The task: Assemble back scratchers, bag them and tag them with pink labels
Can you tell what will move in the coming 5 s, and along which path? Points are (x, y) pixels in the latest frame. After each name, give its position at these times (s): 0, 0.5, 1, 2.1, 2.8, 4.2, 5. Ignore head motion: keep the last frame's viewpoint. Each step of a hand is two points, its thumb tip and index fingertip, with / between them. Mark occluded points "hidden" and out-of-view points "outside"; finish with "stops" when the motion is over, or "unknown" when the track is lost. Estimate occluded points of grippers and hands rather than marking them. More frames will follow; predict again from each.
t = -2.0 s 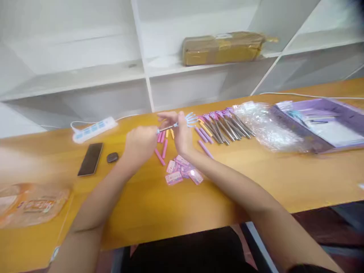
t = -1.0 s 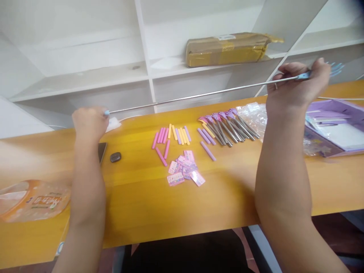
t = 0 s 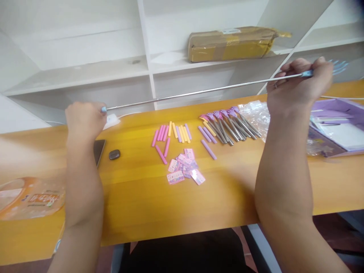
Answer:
blue telescopic back scratcher: (206, 92) (193, 95) (171, 126) (192, 87) (205, 87) (172, 129) (133, 109)
left hand: (98, 114)/(102, 119) (114, 117)/(115, 121) (154, 134)/(155, 140) (86, 105)/(82, 114) (87, 110)/(85, 117) (158, 136)/(157, 142) (126, 120)/(128, 124)
right hand: (321, 63)/(298, 65) (276, 64)/(249, 75) (191, 102)/(165, 126) (316, 43)/(282, 70) (338, 48)/(311, 68) (188, 111)/(152, 113) (271, 101)/(270, 109)

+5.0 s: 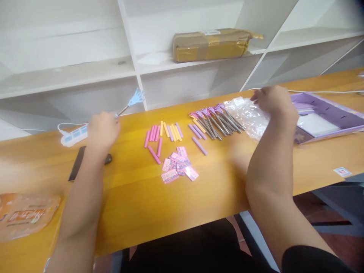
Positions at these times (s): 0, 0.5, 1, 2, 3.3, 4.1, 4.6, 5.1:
blue telescopic back scratcher: (122, 111) (128, 113) (131, 115) (161, 112) (188, 109) (184, 111) (173, 120) (152, 112)
clear plastic bag: hidden hidden hidden (145, 110) (108, 104) (115, 107) (127, 112) (101, 102)
left hand: (115, 123)/(118, 127) (120, 124)/(121, 130) (130, 123)/(127, 126) (176, 132)/(173, 137) (124, 102)/(128, 115) (134, 108)/(136, 117) (156, 120)/(155, 121) (128, 105)/(130, 107)
right hand: (251, 97)/(251, 104) (250, 110)/(269, 114) (269, 104)/(278, 105) (174, 97)/(174, 112) (195, 114)/(184, 116) (191, 114)/(179, 115) (176, 126)/(171, 97) (196, 127)/(208, 135)

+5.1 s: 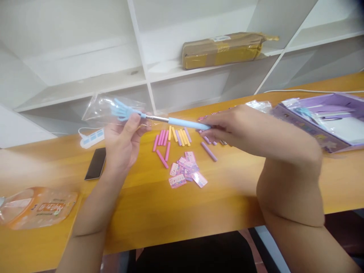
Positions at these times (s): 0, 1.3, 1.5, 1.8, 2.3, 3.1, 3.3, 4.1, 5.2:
blue telescopic back scratcher: (160, 119) (141, 122) (141, 119) (145, 118) (140, 116) (138, 112) (138, 111) (139, 115) (158, 118)
clear plastic bag: (117, 111) (121, 108) (132, 111) (135, 110) (129, 107) (131, 104) (130, 103) (136, 113) (155, 116)
left hand: (138, 113)/(140, 114) (170, 134)/(169, 133) (178, 142)/(175, 143) (183, 147)/(181, 148) (179, 145)/(178, 143) (176, 143)/(174, 143) (174, 141)/(173, 142) (170, 134)/(172, 133) (175, 137)/(176, 128)
right hand: (203, 133)/(216, 141) (182, 145)/(179, 132) (180, 145)/(179, 132) (177, 146)/(178, 136) (175, 141)/(166, 123) (174, 141)/(164, 122) (174, 141)/(164, 121) (187, 136)/(181, 141) (182, 135)/(184, 137)

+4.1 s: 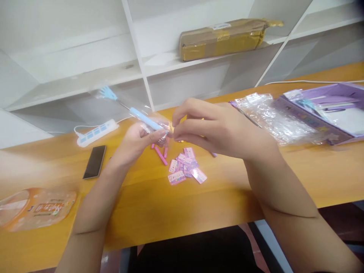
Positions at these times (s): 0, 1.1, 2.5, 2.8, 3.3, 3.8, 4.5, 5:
blue telescopic back scratcher: (132, 111) (153, 114) (168, 172) (171, 194) (181, 215) (185, 223) stops
clear plastic bag: (128, 108) (150, 112) (165, 166) (168, 190) (181, 211) (185, 217) stops
left hand: (166, 130)/(169, 129) (171, 133)/(173, 123) (174, 181)/(173, 179) (159, 158)/(160, 159) (172, 168)/(171, 160) (177, 179)/(180, 170) (171, 168)/(167, 170) (171, 168)/(176, 166)
right hand: (183, 132)/(177, 137) (179, 131)/(181, 133) (183, 201)/(190, 209) (190, 233)/(199, 233) (191, 156)/(189, 148) (192, 158)/(193, 151) (188, 158)/(185, 158) (188, 155)/(194, 145)

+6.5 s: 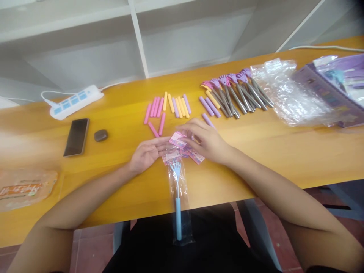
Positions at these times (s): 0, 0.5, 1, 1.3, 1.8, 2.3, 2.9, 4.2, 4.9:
pink label card: (178, 140) (176, 144) (174, 146) (174, 148) (174, 148) (175, 150) (176, 151) (175, 153) (173, 152)
left hand: (157, 145)/(172, 139) (157, 146)/(173, 138) (158, 146)/(173, 139) (158, 146)/(174, 138) (158, 145)/(173, 135) (159, 146)/(174, 135) (159, 146)/(174, 136) (175, 161)/(179, 149) (174, 155)/(177, 147)
right hand: (185, 139)/(175, 130) (183, 144)/(173, 137) (182, 145)/(173, 140) (181, 147)/(173, 142) (183, 147)/(174, 142) (184, 149)/(174, 145) (182, 140)/(179, 127) (179, 153)/(174, 147) (182, 154)/(174, 153)

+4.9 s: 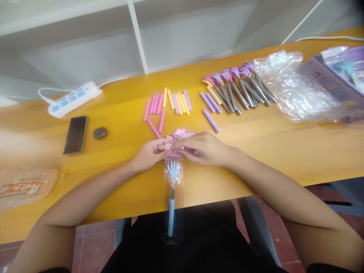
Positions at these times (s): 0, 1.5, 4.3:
pink label card: (172, 149) (162, 143) hidden
left hand: (174, 152)/(177, 144) (167, 145)/(161, 144) (168, 146)/(170, 149)
right hand: (182, 151)/(174, 151) (172, 172)/(178, 176) unknown

